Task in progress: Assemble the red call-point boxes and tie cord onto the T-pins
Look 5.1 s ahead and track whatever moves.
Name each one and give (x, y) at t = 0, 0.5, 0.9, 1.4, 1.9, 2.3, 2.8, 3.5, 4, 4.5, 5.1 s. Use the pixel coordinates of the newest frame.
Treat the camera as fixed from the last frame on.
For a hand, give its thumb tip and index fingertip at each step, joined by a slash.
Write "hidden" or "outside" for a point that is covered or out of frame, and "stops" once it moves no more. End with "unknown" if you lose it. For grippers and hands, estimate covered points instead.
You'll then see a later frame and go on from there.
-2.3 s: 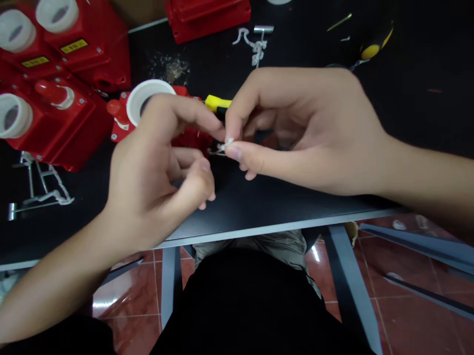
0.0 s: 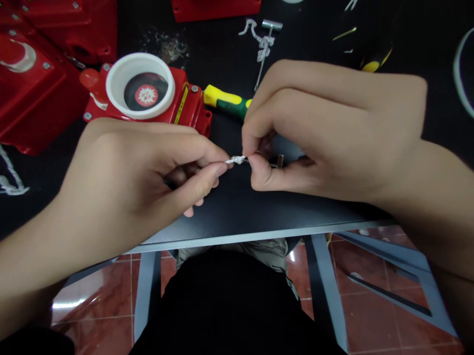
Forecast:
assembled red call-point box with white ring: (144, 100) (144, 100) (144, 100) (144, 100) (144, 100) (144, 100) (181, 134) (154, 127) (151, 111) (145, 106) (131, 69)
metal T-pin with white cord: (246, 161) (243, 160) (242, 157) (238, 161) (228, 148) (241, 166) (235, 182) (225, 211) (205, 200) (203, 197) (197, 183)
left hand: (228, 170)/(221, 188) (216, 160)/(235, 165) (217, 173)/(230, 164) (207, 159)/(218, 162) (212, 159)/(217, 151) (173, 129)/(197, 123) (178, 146)/(198, 135) (191, 159)/(191, 149) (159, 120)/(151, 82) (159, 119)/(145, 79) (138, 111)/(162, 73)
right hand: (243, 152)/(252, 154) (259, 139)/(257, 152) (266, 138)/(263, 145) (253, 158)/(231, 142) (227, 169)/(220, 131) (230, 173)/(232, 157) (248, 191)/(259, 190) (240, 220)/(243, 214) (218, 206)/(220, 201) (220, 197)/(219, 199) (214, 188)/(210, 187)

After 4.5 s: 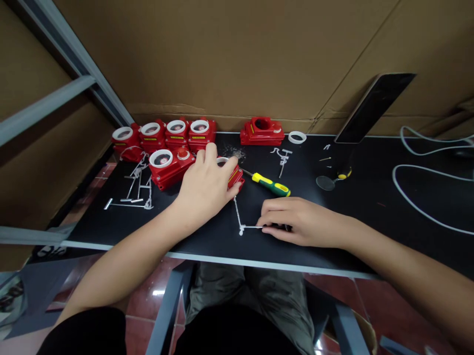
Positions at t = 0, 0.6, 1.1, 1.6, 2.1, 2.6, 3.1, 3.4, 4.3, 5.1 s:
assembled red call-point box with white ring: (227, 175) (235, 165) (224, 141) stops
metal T-pin with white cord: (251, 228) (247, 218) (226, 180) hidden hidden hidden hidden hidden hidden (184, 181)
red box cover with round opening: (262, 126) (262, 126) (262, 126) (262, 126) (260, 126) (256, 131) (272, 118) (253, 185) (275, 188) (264, 211)
red box base with black switch: (262, 139) (262, 139) (262, 139) (262, 139) (258, 138) (253, 142) (267, 131) (236, 197) (233, 180) (230, 170)
left hand: (233, 181)/(232, 165) (230, 178)/(247, 167) (214, 147)/(229, 139) (222, 174)/(225, 182) (202, 178)/(200, 180) (212, 179)/(212, 184) (213, 179)/(212, 184) (210, 158)/(217, 163) (215, 194)/(223, 176) (258, 200)/(264, 194)
right hand: (264, 229)/(261, 232) (259, 223)/(254, 224) (242, 198)/(227, 193) (237, 211)/(226, 214) (263, 144)/(260, 116) (254, 139)/(257, 128) (278, 142)/(273, 116) (259, 197)/(250, 178) (264, 220)/(260, 170) (299, 149)/(289, 145)

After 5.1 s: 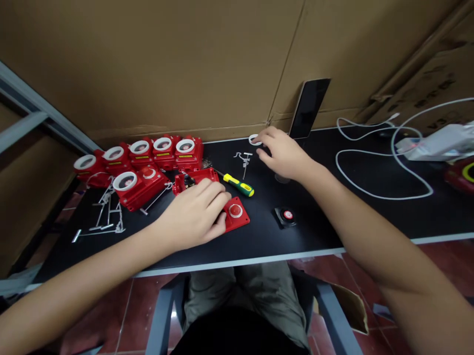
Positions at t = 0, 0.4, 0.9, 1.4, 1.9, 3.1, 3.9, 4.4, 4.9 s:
red box cover with round opening: (228, 215) (223, 213) (220, 209) (220, 205) (213, 205) (217, 204) (217, 204) (218, 204) (224, 206)
white plastic ring: (256, 139) (260, 146) (254, 152) (218, 185) (215, 202) (215, 207) stops
left hand: (220, 206)/(226, 199) (212, 221)/(221, 211) (214, 227)/(223, 216) (220, 227)/(219, 197) (218, 216)/(217, 200) (216, 220)/(215, 206) stops
right hand: (255, 153)/(248, 150) (259, 154)/(255, 154) (262, 162)/(247, 164) (234, 194)/(227, 193) (231, 209)/(226, 212) (226, 220)/(215, 202) stops

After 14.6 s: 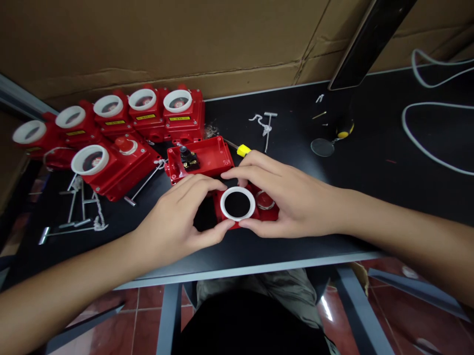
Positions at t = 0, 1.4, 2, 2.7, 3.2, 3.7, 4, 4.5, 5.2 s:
right hand: (239, 224)/(222, 186) (249, 219)/(221, 188) (244, 223)/(222, 190) (244, 224)/(221, 192) (244, 224)/(220, 192) (245, 222)/(219, 192) (247, 222)/(215, 190) (242, 223)/(217, 187) (259, 179)/(246, 187)

